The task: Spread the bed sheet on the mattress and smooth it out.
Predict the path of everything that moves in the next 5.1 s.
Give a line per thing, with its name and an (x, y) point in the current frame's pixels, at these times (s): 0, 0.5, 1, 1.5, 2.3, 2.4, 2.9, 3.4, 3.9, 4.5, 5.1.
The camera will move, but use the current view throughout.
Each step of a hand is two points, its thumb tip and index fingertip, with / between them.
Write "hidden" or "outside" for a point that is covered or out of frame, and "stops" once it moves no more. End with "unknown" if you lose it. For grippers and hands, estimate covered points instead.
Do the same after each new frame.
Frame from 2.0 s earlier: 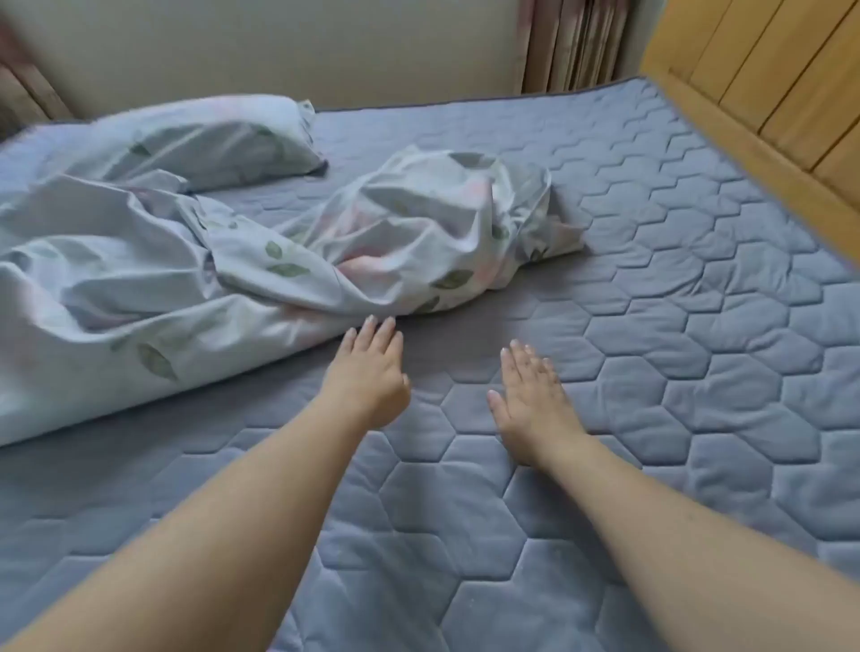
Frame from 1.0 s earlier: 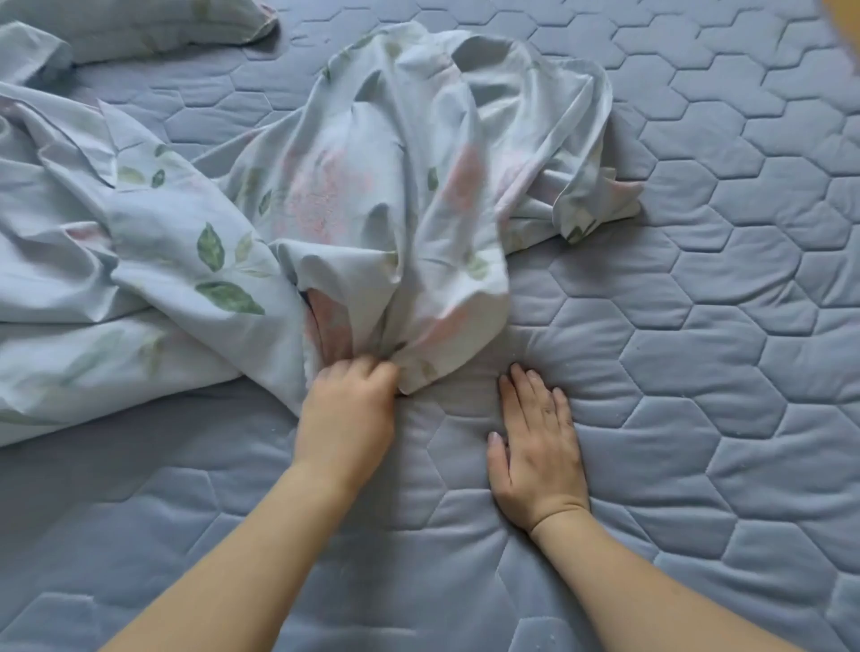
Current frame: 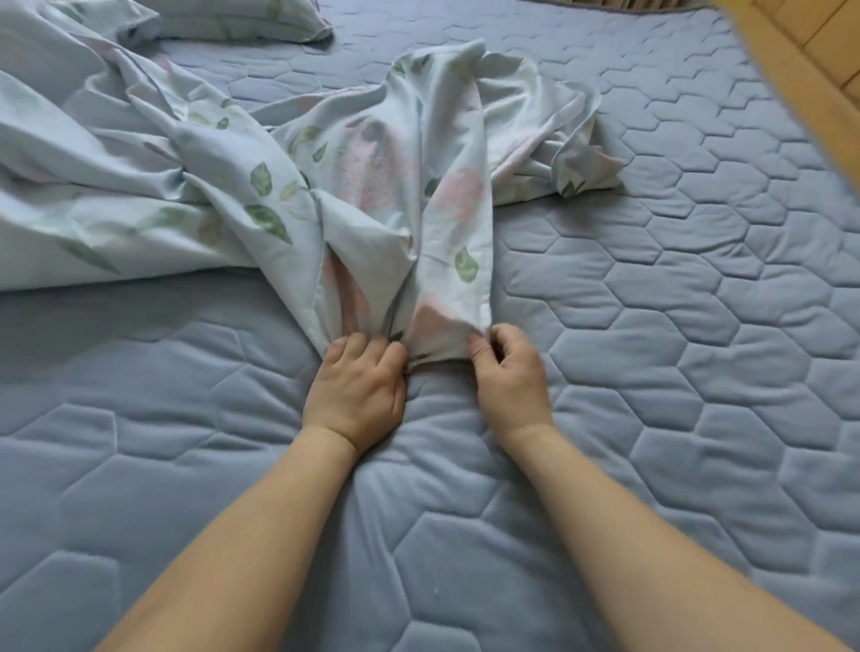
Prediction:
floral bed sheet: (302, 195) (21, 142) hidden hidden hidden hidden hidden hidden hidden hidden outside
left hand: (395, 373)/(386, 371) outside unknown
right hand: (467, 331)/(476, 353) outside unknown

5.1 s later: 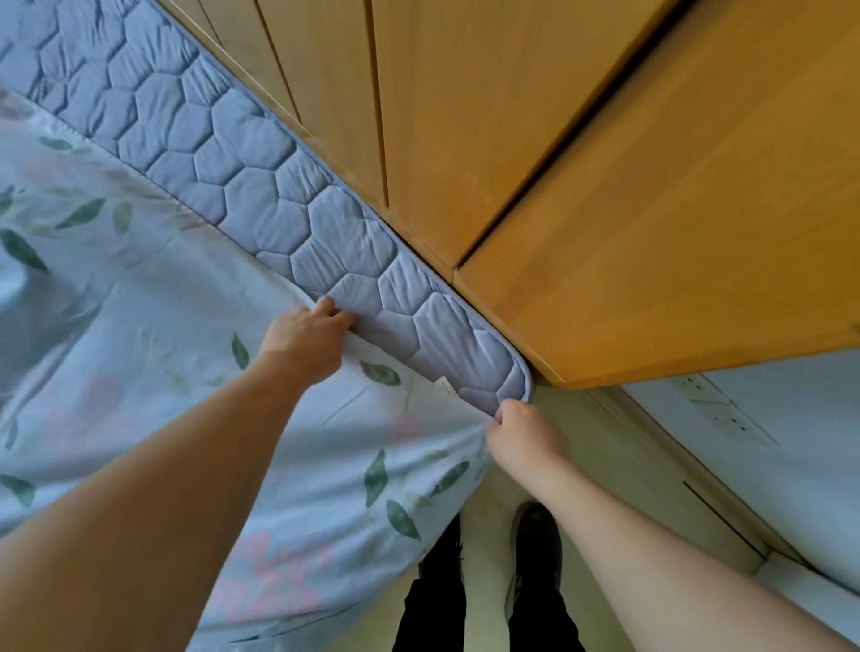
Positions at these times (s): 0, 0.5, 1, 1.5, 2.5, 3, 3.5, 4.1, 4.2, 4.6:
floral bed sheet: (161, 350) (194, 297) (223, 304) (240, 349) (243, 355) (153, 419) (41, 520) (11, 628) (13, 641) outside
left hand: (332, 334)/(346, 319) (390, 233)/(388, 234) (402, 255)/(396, 246) (472, 363)/(481, 358) (459, 310)/(460, 309) (349, 459)/(339, 412) outside outside outside outside
right hand: (496, 415)/(500, 430) (537, 383)/(541, 388) (542, 403)/(542, 425) (519, 391)/(509, 411) (532, 372)/(519, 408) (452, 461)/(463, 478) outside/(263, 618) outside outside outside

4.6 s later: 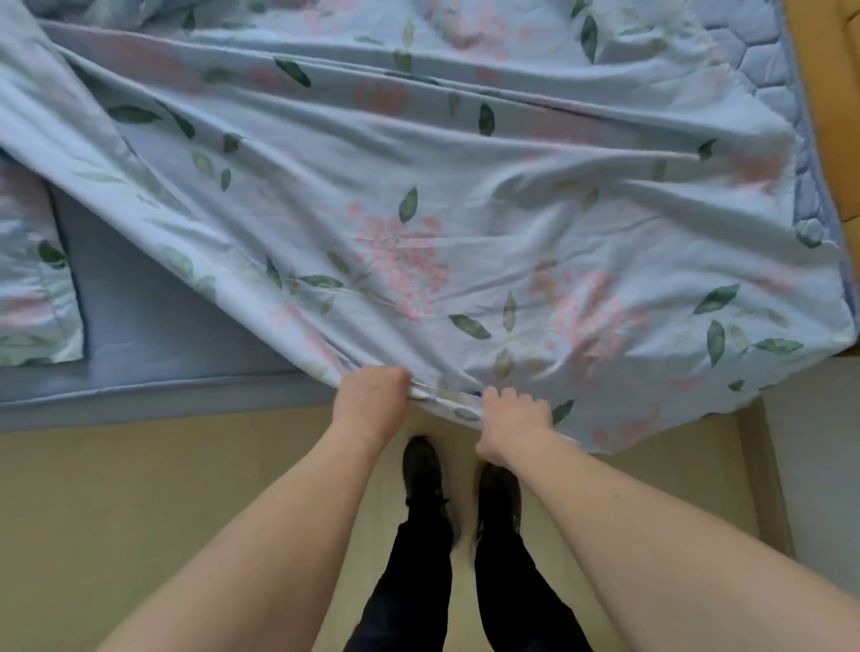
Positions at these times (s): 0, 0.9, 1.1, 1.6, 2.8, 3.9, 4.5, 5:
floral bed sheet: (430, 202) (138, 82) outside outside outside (412, 171) stops
floral pillow: (34, 276) (34, 276) (34, 276) (34, 276) (34, 276) (34, 276) (34, 276) (67, 327)
left hand: (392, 385)/(396, 385) outside/(17, 386) outside outside outside outside outside outside
right hand: (490, 439)/(493, 401) (181, 423)/(210, 411) (158, 480)/(199, 468) outside outside outside outside outside

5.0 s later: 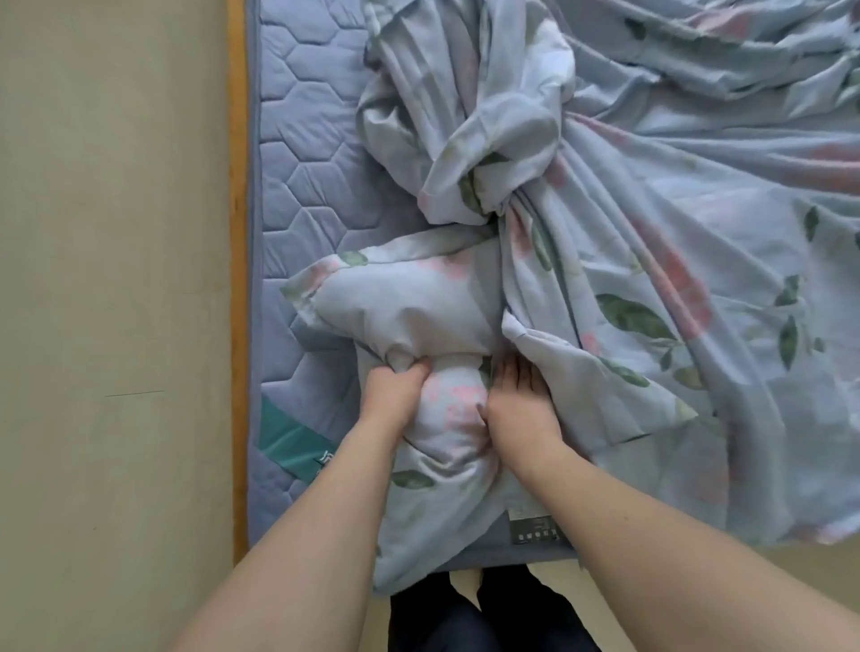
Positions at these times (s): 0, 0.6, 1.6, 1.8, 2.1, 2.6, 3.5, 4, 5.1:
floral bed sheet: (658, 229) (658, 229) (658, 229) (658, 229) (658, 229) (658, 229) (610, 242) (568, 320) outside
floral pillow: (430, 383) (216, 344) hidden hidden outside outside outside stops
right hand: (482, 426)/(514, 376) (233, 569)/(254, 510) unknown

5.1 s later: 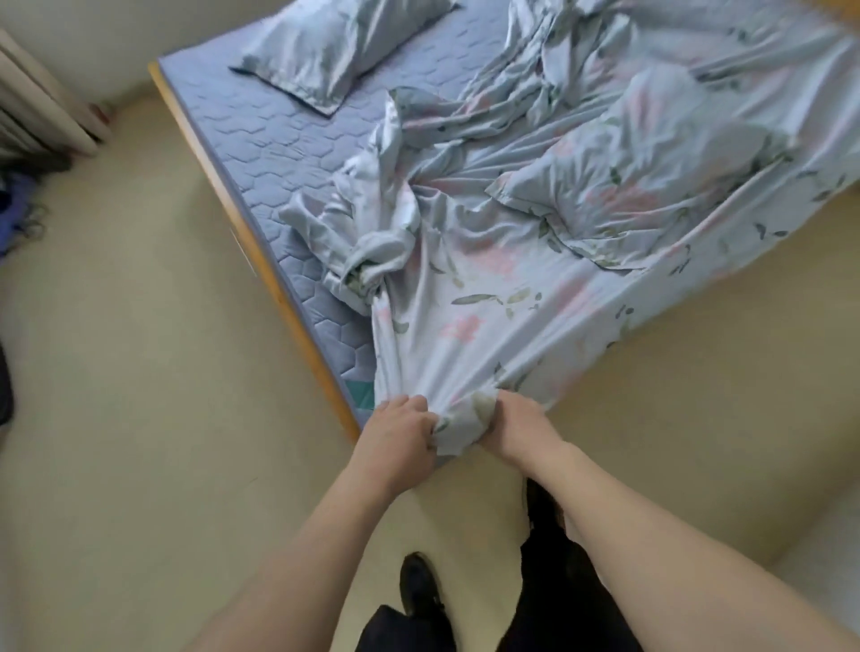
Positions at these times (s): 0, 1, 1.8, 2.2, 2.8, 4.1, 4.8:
floral bed sheet: (511, 242) outside hidden hidden hidden (128, 99) (90, 21)
left hand: (432, 442)/(426, 445) (414, 352)/(392, 339) (271, 329)/(283, 316) (167, 288)/(178, 287) (126, 342)/(152, 337) (275, 279)/(316, 283) (228, 246)/(239, 246)
right hand: (473, 430)/(475, 416) (564, 328)/(569, 335) (396, 358)/(397, 379) (416, 448)/(416, 447) (281, 501)/(298, 511) (290, 352)/(300, 357) (210, 303)/(211, 313)

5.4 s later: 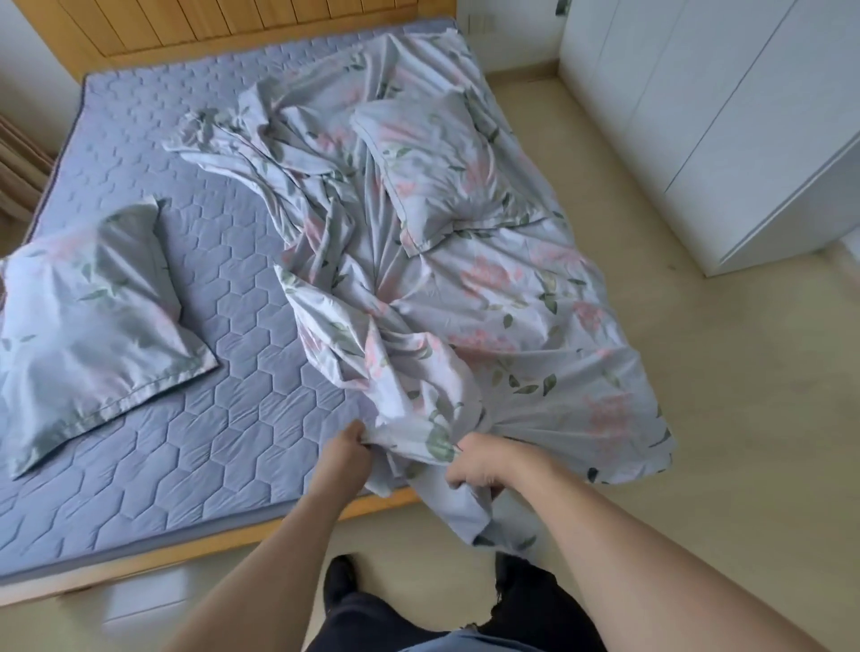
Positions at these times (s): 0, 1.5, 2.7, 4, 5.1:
floral bed sheet: (430, 289) outside outside (377, 343) (377, 343)
left hand: (360, 452)/(370, 449) outside outside outside outside
right hand: (452, 481)/(460, 471) outside outside outside outside

